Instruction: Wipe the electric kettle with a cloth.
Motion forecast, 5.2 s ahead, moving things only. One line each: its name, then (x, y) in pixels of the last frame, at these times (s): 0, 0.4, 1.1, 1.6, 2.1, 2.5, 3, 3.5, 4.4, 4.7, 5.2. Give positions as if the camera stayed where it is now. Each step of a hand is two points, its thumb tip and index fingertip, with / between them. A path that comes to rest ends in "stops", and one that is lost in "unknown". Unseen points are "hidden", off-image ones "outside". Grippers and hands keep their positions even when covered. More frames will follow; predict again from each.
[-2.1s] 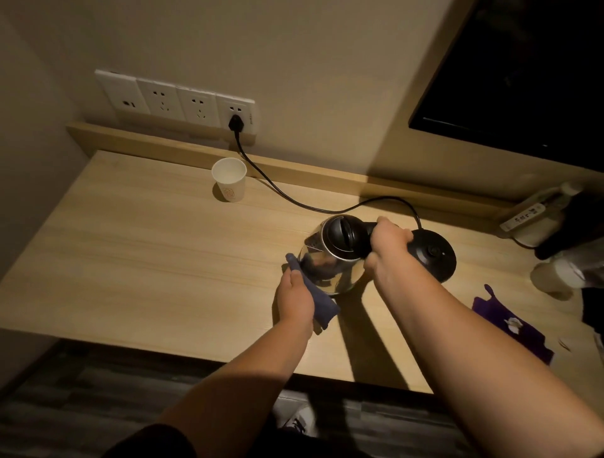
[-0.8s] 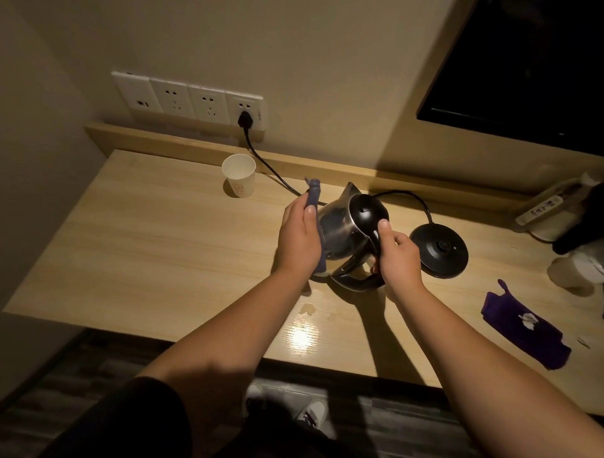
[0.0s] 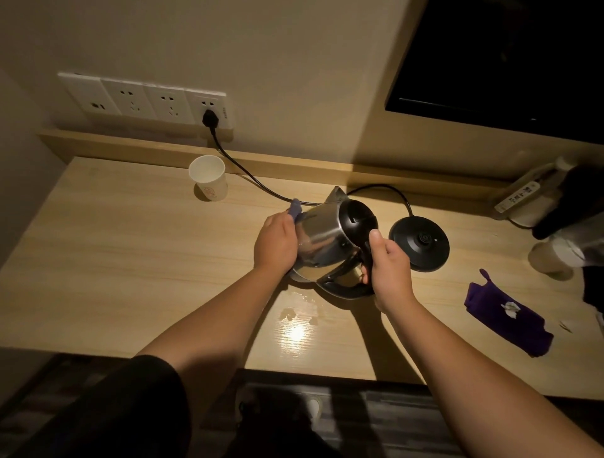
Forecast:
stainless steel electric kettle: (331, 241) (353, 246) (347, 234) (317, 237) (334, 228) (340, 223) (348, 218) (340, 226) (332, 222) (321, 225) (342, 224)
blue-gray cloth: (295, 211) (346, 208) (327, 196) (287, 249) (314, 230) (323, 219) (333, 204) (313, 225) (307, 221) (289, 237) (330, 194)
left hand: (285, 214)/(295, 226) (345, 227)/(339, 205) (327, 207)/(317, 186) (271, 235)/(277, 232) (307, 219)/(290, 192) (309, 204)/(294, 189) (343, 212)/(320, 187) (319, 236)/(302, 207) (306, 225)/(296, 199) (278, 227)/(270, 209) (334, 214)/(323, 186)
right hand: (375, 232)/(362, 247) (383, 234)/(360, 250) (374, 224)/(353, 244) (350, 222)/(350, 228) (367, 212)/(355, 233) (367, 210)/(353, 233) (375, 207)/(355, 232) (378, 212)/(358, 232) (372, 210)/(352, 232) (362, 210)/(349, 235) (368, 211)/(345, 233)

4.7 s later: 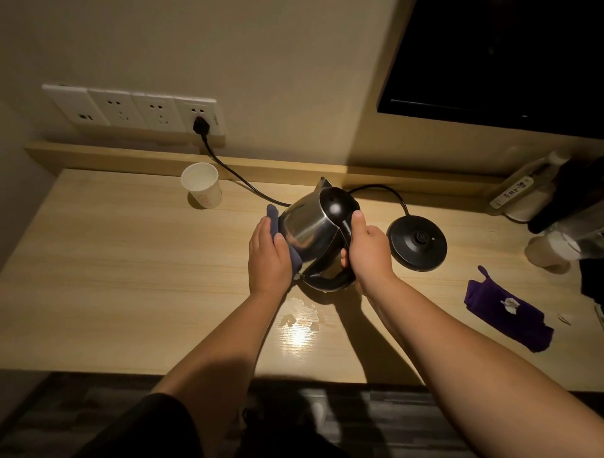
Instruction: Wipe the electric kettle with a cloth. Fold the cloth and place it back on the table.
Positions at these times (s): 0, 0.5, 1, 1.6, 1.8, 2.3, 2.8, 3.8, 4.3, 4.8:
stainless steel electric kettle: (317, 229) (340, 227) (315, 234) (319, 243) (320, 242) (328, 233) (319, 233) (337, 240) (362, 245) (376, 244)
blue-gray cloth: (286, 243) (325, 199) (281, 249) (281, 259) (282, 238) (289, 239) (287, 251) (293, 321) (277, 305) (257, 336)
left hand: (274, 234)/(265, 216) (330, 218)/(318, 191) (272, 244)/(261, 224) (273, 251)/(268, 231) (274, 219)/(286, 219) (292, 244)/(279, 219) (290, 263)/(275, 241) (285, 302)/(299, 286) (275, 294)/(292, 278) (263, 311)/(278, 305)
right hand: (358, 213)/(346, 239) (364, 214)/(342, 236) (359, 219)/(340, 242) (358, 220)/(349, 245) (363, 221)/(350, 242) (368, 221)/(350, 238) (363, 223)/(343, 241) (369, 223)/(371, 226) (398, 218)/(389, 220) (284, 309)/(281, 295)

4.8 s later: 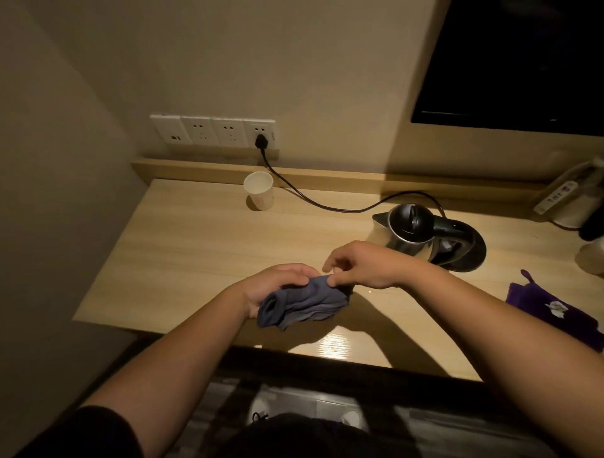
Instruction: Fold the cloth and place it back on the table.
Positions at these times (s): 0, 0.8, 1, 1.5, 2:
blue-gray cloth: (304, 302) (197, 301) (217, 288) (253, 285) (246, 294)
left hand: (309, 281)/(321, 280) (174, 291)/(182, 290) (192, 282)/(200, 278) (219, 303)/(234, 289) (218, 318)/(229, 290)
right hand: (326, 281)/(323, 272) (222, 304)/(225, 299) (242, 292)/(243, 289) (261, 301)/(274, 301) (246, 318)/(263, 301)

